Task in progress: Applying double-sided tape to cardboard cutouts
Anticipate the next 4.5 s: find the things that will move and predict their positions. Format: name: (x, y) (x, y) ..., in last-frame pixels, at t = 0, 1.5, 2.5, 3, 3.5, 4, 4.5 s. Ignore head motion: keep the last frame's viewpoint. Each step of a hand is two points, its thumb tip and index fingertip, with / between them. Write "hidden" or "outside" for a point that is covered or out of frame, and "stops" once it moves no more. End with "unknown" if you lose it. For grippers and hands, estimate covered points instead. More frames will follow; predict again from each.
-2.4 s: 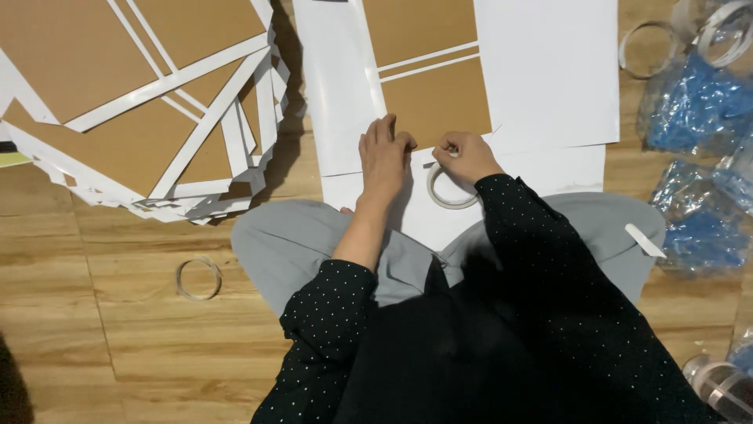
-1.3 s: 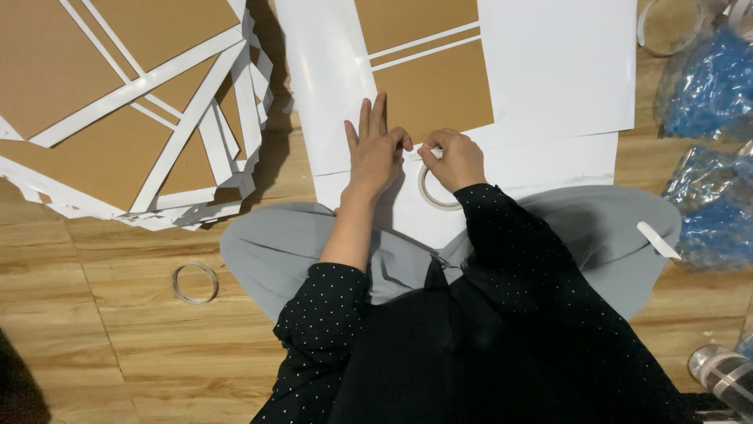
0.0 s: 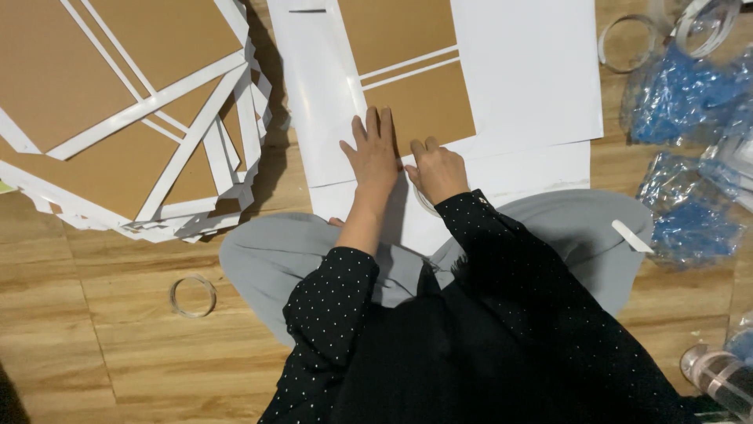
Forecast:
white double-sided tape roll: (433, 193) (496, 175) (495, 177) (491, 179) (493, 180) (497, 172) (514, 156)
left hand: (389, 167)/(385, 110) (396, 167)/(387, 112) (396, 170)/(389, 114) (453, 186)/(455, 155) (417, 187)/(413, 169) (454, 173)/(466, 151) (450, 178)/(470, 156)
right hand: (411, 169)/(417, 150) (480, 144)/(484, 142) (483, 143)/(482, 145) (480, 143)/(480, 143) (480, 146)/(479, 150) (477, 149)/(479, 148) (495, 106)/(514, 98)

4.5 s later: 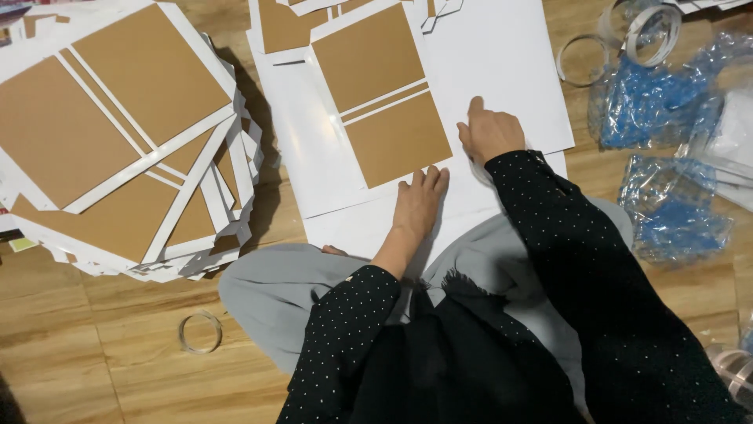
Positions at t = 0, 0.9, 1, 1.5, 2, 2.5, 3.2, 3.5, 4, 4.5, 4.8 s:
brown cardboard cutout with white flaps: (385, 101) (385, 101) (385, 101) (373, 108) (394, 100) (418, 112) (401, 115) stops
white double-sided tape roll: (486, 171) (473, 218) (472, 218) (469, 220) (467, 225) (453, 232) (428, 201) (412, 213) (392, 211) stops
left hand: (429, 197)/(445, 174) (344, 144)/(329, 133) (351, 141)/(338, 133) (329, 122)/(313, 106) (354, 124)/(330, 70) (390, 174)/(393, 159) (403, 202)/(399, 194) (383, 193)/(377, 196) (342, 190)/(342, 181) stops
right hand: (462, 127)/(479, 118) (439, 182)/(450, 145) (439, 183)/(445, 149) (437, 186)/(435, 158) (435, 199)/(431, 175) (420, 211)/(423, 194) (412, 181)/(416, 181) (391, 194)/(393, 192) (369, 186)/(373, 184) (364, 182)/(370, 181) (369, 183)/(371, 177)

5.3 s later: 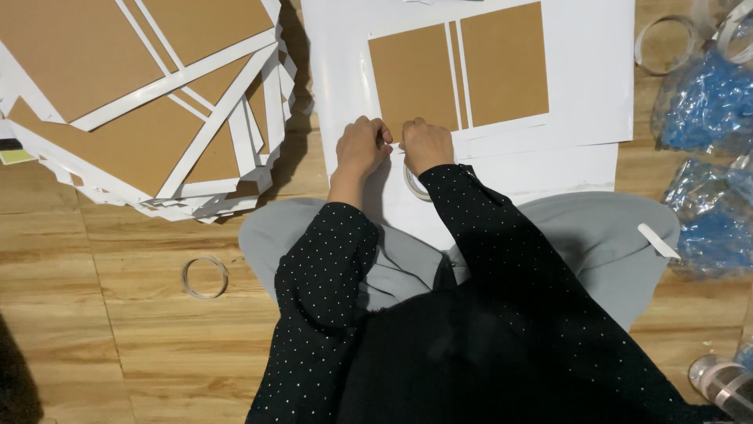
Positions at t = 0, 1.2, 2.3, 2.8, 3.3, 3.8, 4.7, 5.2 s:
white double-sided tape roll: (426, 178) (562, 152) (563, 153) (545, 148) (555, 157) (551, 164) (581, 160) (542, 196)
left hand: (386, 150)/(386, 142) (393, 152)/(383, 131) (393, 151)/(385, 138) (422, 120)/(421, 116) (441, 191)/(415, 155) (521, 169)/(537, 134) (518, 176)/(524, 148) (386, 149)/(357, 153)
right hand: (411, 149)/(411, 141) (532, 132)/(540, 123) (549, 120)/(552, 119) (550, 112)/(552, 113) (553, 117)/(555, 117) (540, 131)/(541, 131) (572, 95)/(609, 73) (511, 154)/(534, 118)

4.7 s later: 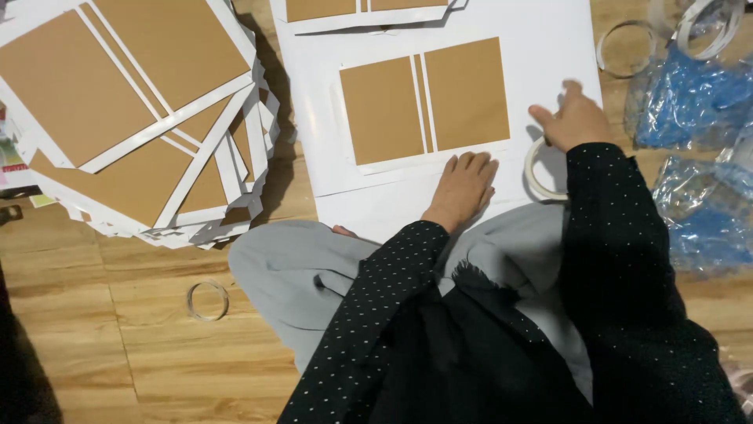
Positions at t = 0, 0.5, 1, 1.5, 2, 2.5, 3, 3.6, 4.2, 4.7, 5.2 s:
brown cardboard cutout with white flaps: (424, 104) (424, 104) (422, 85) (422, 83) (407, 104) stops
white double-sided tape roll: (549, 170) (516, 206) (479, 227) (483, 209) (442, 200) (440, 210) (441, 206) (442, 206) (442, 208) (466, 192) (507, 182)
left hand: (491, 189)/(494, 162) (367, 172)/(343, 178) (352, 97)/(349, 97) (400, 179)/(410, 157) (405, 183)/(406, 176) (400, 190)/(400, 190) (387, 180)/(384, 170) (396, 190)/(397, 180) (402, 188)/(397, 179) (405, 184)/(398, 167) (401, 186)/(397, 172)
right hand: (530, 109)/(565, 85) (480, 169)/(501, 133) (445, 198)/(449, 164) (464, 167)/(466, 169) (418, 175)/(424, 177) (413, 180)/(419, 169) (416, 179)/(420, 178) (419, 178)/(421, 179) (418, 176)/(420, 177) (432, 171)/(442, 162) (479, 162)/(487, 158)

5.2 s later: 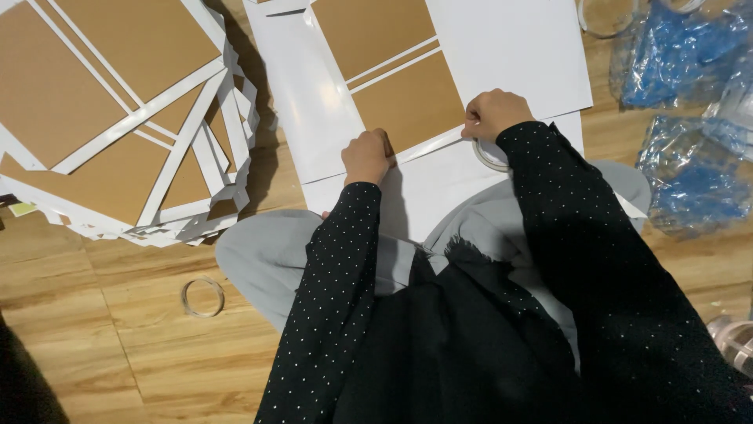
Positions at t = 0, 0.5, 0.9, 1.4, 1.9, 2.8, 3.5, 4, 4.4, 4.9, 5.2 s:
brown cardboard cutout with white flaps: (393, 65) (393, 65) (393, 65) (393, 65) (393, 65) (393, 65) (393, 65) (393, 65) (393, 65) (393, 65) (385, 113)
white double-sided tape roll: (495, 150) (495, 156) (494, 159) (494, 157) (488, 157) (449, 180) (467, 136) (470, 130) (483, 155) (439, 190) (437, 198)
left hand: (388, 162)/(383, 148) (388, 163)/(383, 151) (384, 163)/(382, 148) (390, 163)/(381, 146) (418, 179)/(415, 153) (420, 179)/(422, 155) (419, 184)/(417, 160) (421, 186)/(419, 161) (421, 188)/(423, 153) (384, 167)/(341, 161) (361, 171)/(325, 174)
right hand: (465, 132)/(474, 126) (477, 125)/(477, 129) (478, 123)/(478, 128) (478, 118)/(479, 124) (474, 119)/(477, 122) (421, 149)/(433, 142) (418, 144)/(421, 146) (422, 137)/(423, 136) (456, 95)/(482, 95) (391, 165)/(422, 124) (395, 187)/(428, 167)

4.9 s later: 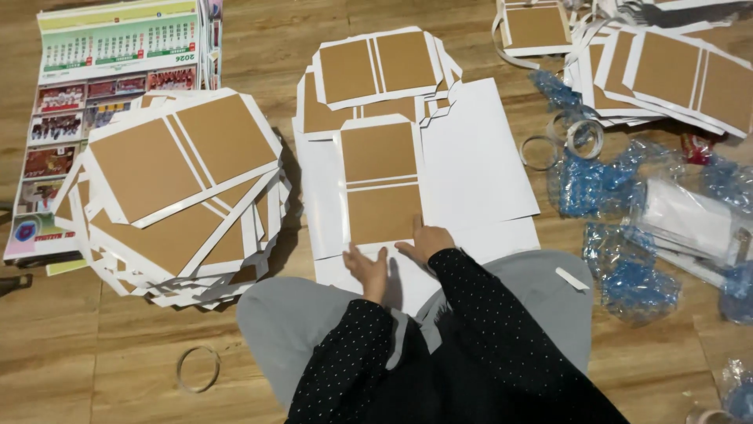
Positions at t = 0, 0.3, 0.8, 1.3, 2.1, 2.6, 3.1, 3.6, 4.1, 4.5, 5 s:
brown cardboard cutout with white flaps: (381, 183) (395, 200) (400, 201) (427, 185) (408, 195) (407, 198) (389, 176) (177, 179) stops
white double-sided tape roll: (433, 266) (431, 273) (445, 274) (461, 275) (469, 253) (471, 255) (468, 261) (435, 286) outside (357, 369) (570, 119)
left hand: (387, 250)/(352, 244) (369, 252)/(336, 255) (384, 255)/(363, 255) (381, 212)/(378, 211) (358, 226)/(338, 220) (348, 220)/(333, 219) (352, 202)/(344, 199) outside (20, 199)/(19, 192) (36, 164)/(33, 153) (649, 412)/(661, 405)
right hand: (395, 243)/(419, 216) (398, 260)/(424, 249) (408, 256)/(429, 249) (438, 259)/(443, 232) (464, 235)/(479, 205) (461, 237)/(474, 205) (459, 240)/(470, 213) (410, 264)/(406, 238) outside (332, 350)/(324, 345) (613, 83)/(595, 94)

